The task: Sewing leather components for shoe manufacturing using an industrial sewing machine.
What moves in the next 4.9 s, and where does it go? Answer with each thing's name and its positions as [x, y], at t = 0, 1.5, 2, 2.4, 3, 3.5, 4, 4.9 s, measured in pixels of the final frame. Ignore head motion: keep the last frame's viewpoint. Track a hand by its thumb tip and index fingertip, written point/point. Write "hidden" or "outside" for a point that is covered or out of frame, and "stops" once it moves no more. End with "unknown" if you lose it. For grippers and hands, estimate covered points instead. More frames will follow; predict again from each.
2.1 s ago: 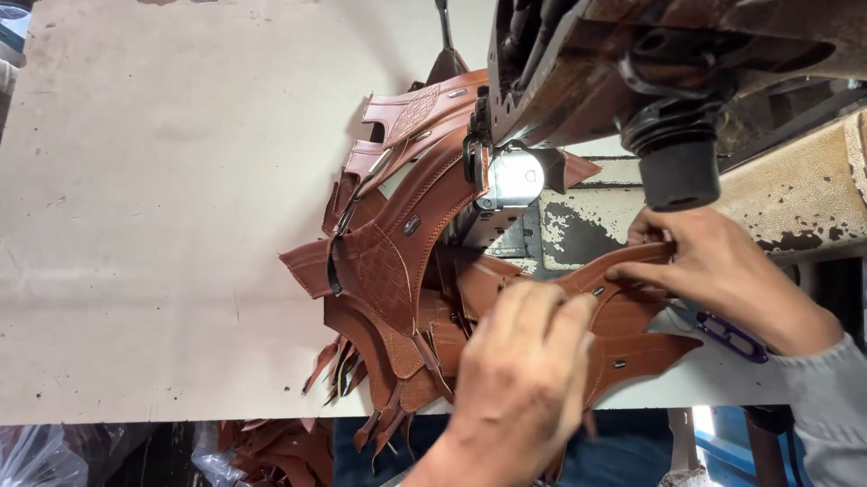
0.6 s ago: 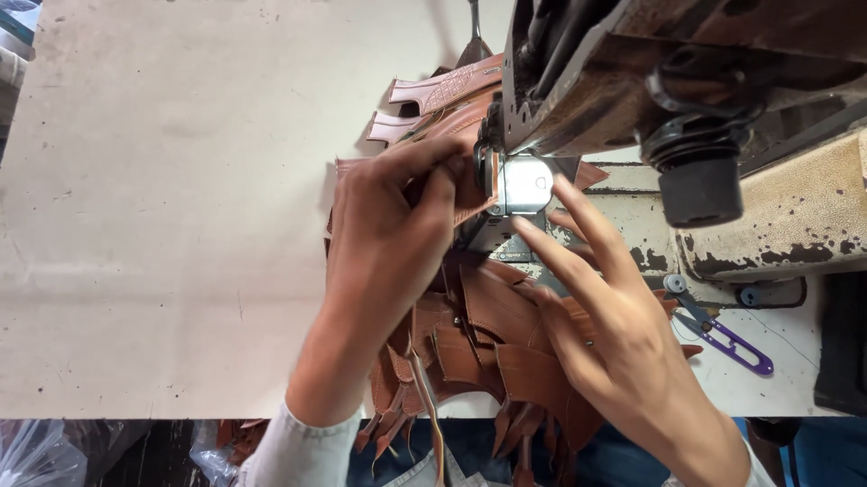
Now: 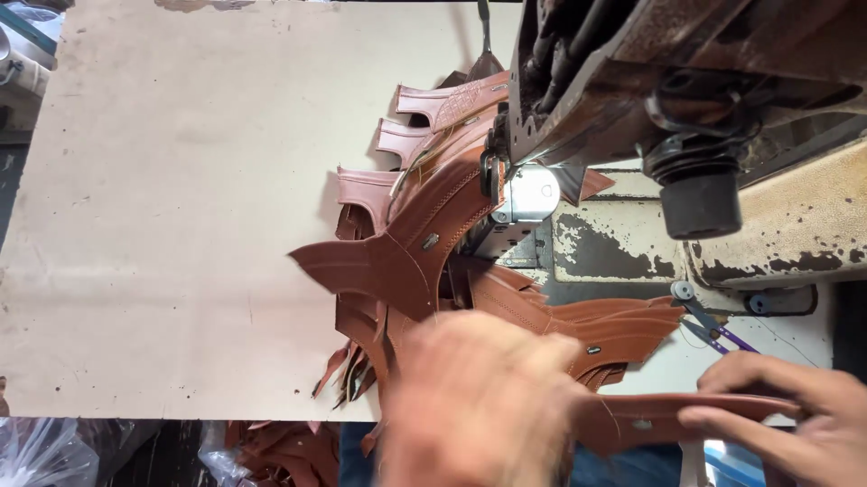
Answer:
brown leather sandal upper: [623, 422] [448, 192] [449, 77] stops
brown leather sandal upper: [583, 338] [583, 338] [585, 347] [611, 342] [476, 242] [445, 177] [416, 202] [416, 202]
brown leather sandal upper: hidden hidden hidden hidden [521, 337] [521, 337] [668, 396] [466, 228]
left hand: [565, 391]/[560, 343] [431, 179]/[438, 147] [526, 280]/[524, 249] [604, 355]/[600, 307] [465, 205]/[460, 201] [461, 144]/[470, 146] [664, 430]/[634, 343] [440, 205]/[455, 174]
right hand: [691, 415]/[701, 394] [604, 363]/[615, 303] [651, 382]/[664, 319] [619, 395]/[662, 304] [551, 280]/[506, 212] [614, 316]/[609, 237] [643, 400]/[642, 362] [553, 274]/[504, 211]

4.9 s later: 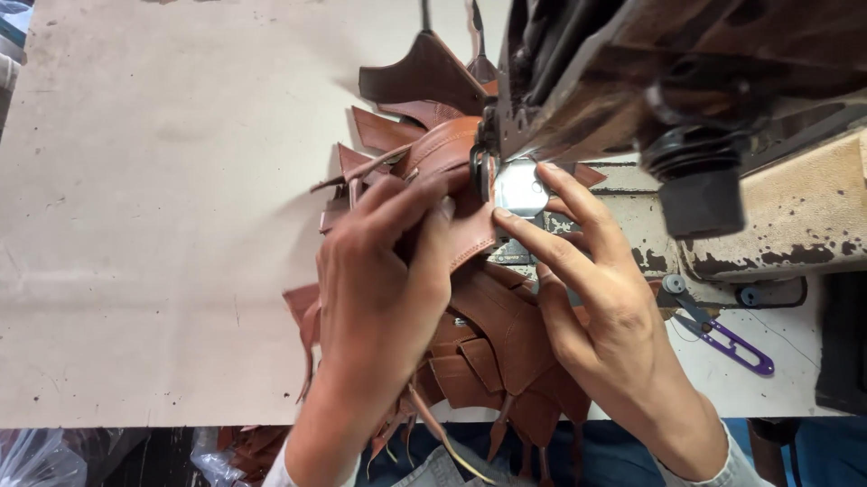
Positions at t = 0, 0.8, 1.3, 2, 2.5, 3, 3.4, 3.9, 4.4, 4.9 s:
brown leather sandal upper: [463, 230] [415, 244] [415, 244] [415, 244] hidden hidden hidden hidden hidden hidden
brown leather sandal upper: [515, 331] [619, 319] [514, 284] [477, 230] [450, 168] [400, 249] [400, 249] [400, 249] [400, 249] hidden
brown leather sandal upper: hidden hidden [566, 373] [566, 373] [566, 373] [623, 356] [592, 362] [496, 239] [486, 167] [421, 211]
brown leather sandal upper: hidden hidden hidden hidden hidden hidden hidden [542, 387] [542, 387] [640, 369]
left hand: [438, 208]/[452, 175] [600, 350]/[610, 294] [489, 284]/[510, 235] [446, 204]/[460, 170] [452, 159]/[460, 128] [605, 389]/[602, 334] [557, 316]/[570, 287] [470, 211]/[474, 196] [468, 137]/[474, 134] [619, 356]/[614, 313]
right hand: [552, 276]/[503, 213] [625, 333]/[633, 293] [610, 282]/[583, 235] [550, 283]/[519, 202] [630, 355]/[635, 292] [656, 339]/[660, 283] [660, 311]/[635, 261] [552, 274]/[517, 201] [571, 299]/[560, 217] [633, 364]/[646, 335]

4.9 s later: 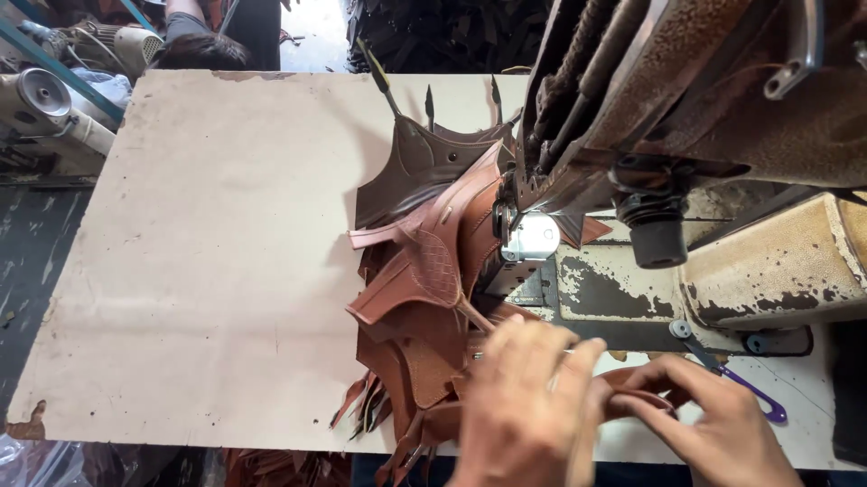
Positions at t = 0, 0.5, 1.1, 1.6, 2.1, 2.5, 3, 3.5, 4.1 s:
brown leather sandal upper: [616, 395] [503, 290] [492, 249] [416, 256] [416, 256] [416, 256] [416, 256] hidden hidden
brown leather sandal upper: hidden [538, 422] [538, 422] [544, 426] [505, 317] [488, 287] [472, 225] [422, 281] hidden
brown leather sandal upper: hidden hidden hidden hidden [534, 422] [534, 422] [534, 422] [461, 419] [483, 282]
left hand: [593, 378]/[587, 339] [492, 273]/[493, 267] [473, 223]/[476, 219] [523, 323]/[521, 298] [492, 306]/[498, 275] [468, 272]/[479, 240] [460, 206]/[474, 192] [589, 430]/[580, 374] [467, 252]/[470, 247]
right hand: [627, 407]/[640, 380] [553, 308]/[532, 263] [548, 318]/[517, 256] [522, 377]/[531, 327] [560, 311]/[540, 279] [533, 318]/[512, 255] [560, 357]/[553, 288] [613, 420]/[607, 394] [538, 312]/[509, 253]

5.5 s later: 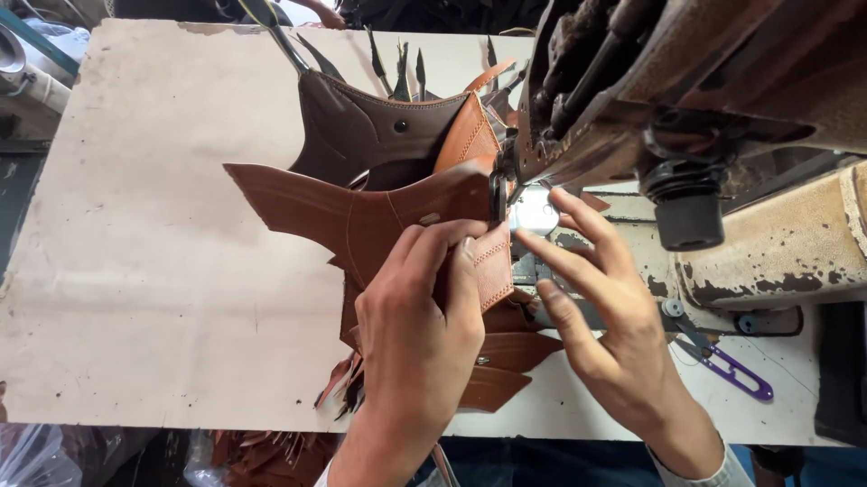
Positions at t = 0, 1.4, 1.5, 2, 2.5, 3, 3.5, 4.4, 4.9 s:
brown leather sandal upper: [488, 264] [374, 102] stops
brown leather sandal upper: hidden [527, 360] [500, 295] [486, 256] [468, 209] [411, 255] [411, 255] hidden hidden
brown leather sandal upper: hidden hidden [510, 351] [510, 351] [510, 351] [548, 353] [488, 274] [457, 144] [444, 241]
brown leather sandal upper: hidden hidden hidden hidden hidden hidden hidden [462, 354] [538, 341]
left hand: [462, 243]/[470, 222] [500, 332]/[515, 304] [472, 288]/[489, 264] [455, 236]/[469, 213] [453, 181]/[463, 159] [542, 397]/[527, 333] [467, 264]/[485, 226] [463, 204]/[475, 173] [527, 356]/[539, 308]
right hand: [547, 284]/[524, 231] [542, 351]/[539, 319] [552, 294]/[542, 245] [540, 287]/[512, 227] [526, 336]/[543, 285] [562, 368]/[558, 341] [542, 287]/[524, 235] [504, 361]/[523, 315] [568, 341]/[555, 321]

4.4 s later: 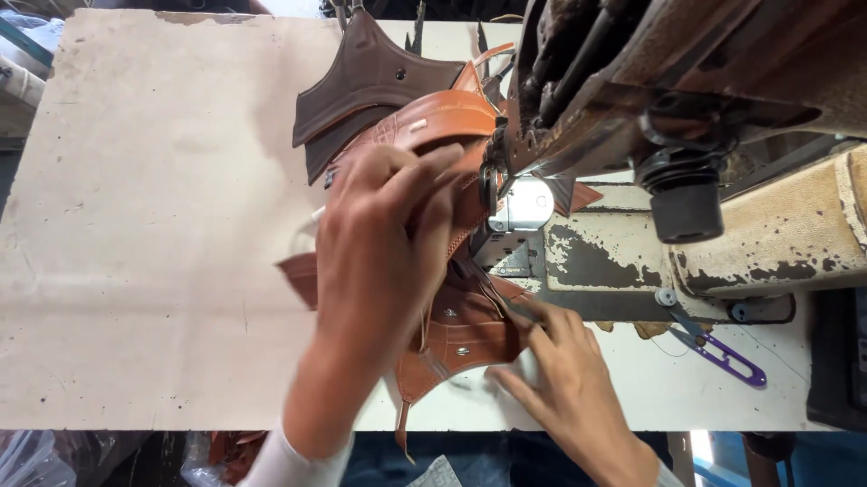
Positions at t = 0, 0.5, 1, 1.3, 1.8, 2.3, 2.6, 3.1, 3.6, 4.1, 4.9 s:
brown leather sandal upper: [440, 135] [429, 240] [429, 240] [429, 240] [393, 131] [402, 156] [402, 156] [402, 156] [402, 156] [402, 156] hidden
brown leather sandal upper: [454, 352] [531, 339] [476, 258] [474, 244] [427, 263] [427, 263] [427, 263] [427, 263] [427, 263] hidden hidden
brown leather sandal upper: hidden hidden hidden hidden [488, 318] [515, 364] [536, 351] [592, 405] [487, 272] [476, 234] [392, 230]
brown leather sandal upper: hidden hidden hidden hidden hidden hidden hidden [493, 353] [493, 353] [493, 353] [536, 353]
left hand: [449, 199]/[461, 165] [519, 357]/[531, 308] [458, 246]/[473, 218] [455, 216]/[463, 213] [396, 147]/[409, 143] [514, 379]/[503, 319] [530, 389]/[521, 326] [559, 424]/[573, 375] [458, 263]/[464, 224] [446, 208]/[462, 182] [503, 322]/[501, 287]
right hand: [497, 358]/[516, 310] [563, 337]/[549, 317] [534, 289]/[504, 226] [552, 284]/[512, 228] [484, 326]/[516, 264] [547, 388]/[530, 330] [549, 367]/[545, 326] [597, 258]/[575, 204] [556, 277]/[539, 202] [550, 299]/[510, 218] [551, 366]/[552, 345]

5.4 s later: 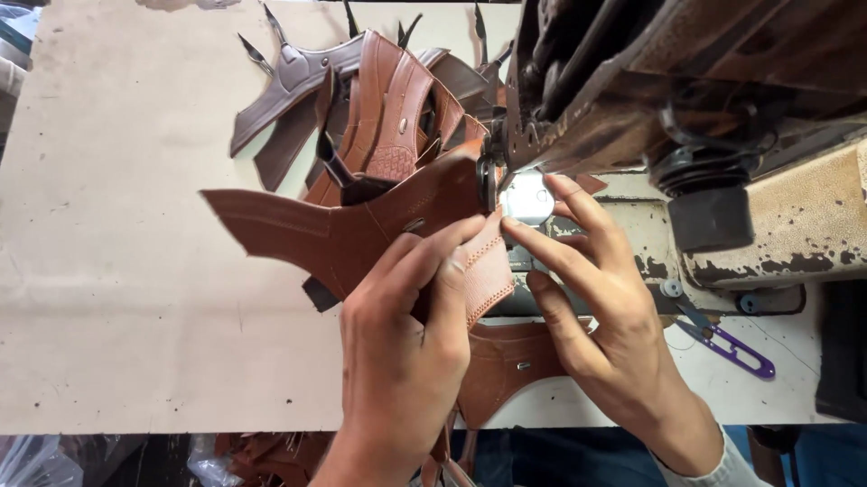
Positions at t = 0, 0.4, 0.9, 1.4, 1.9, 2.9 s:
brown leather sandal upper: [484, 271] [476, 226] [399, 202] stops
brown leather sandal upper: [508, 365] [508, 365] [524, 364] [499, 300] [473, 261] [429, 256]
brown leather sandal upper: hidden hidden hidden [510, 357] [510, 357] [590, 355]
left hand: [458, 255]/[477, 216] [447, 206]/[466, 174] [491, 254]/[505, 219] [488, 292]/[492, 252] [444, 238]/[464, 202] [570, 373]/[569, 313]
right hand: [540, 279]/[512, 222] [550, 282]/[513, 217] [552, 391]/[562, 332] [557, 346]/[596, 243] [544, 294]/[508, 223] [572, 365]/[566, 340]

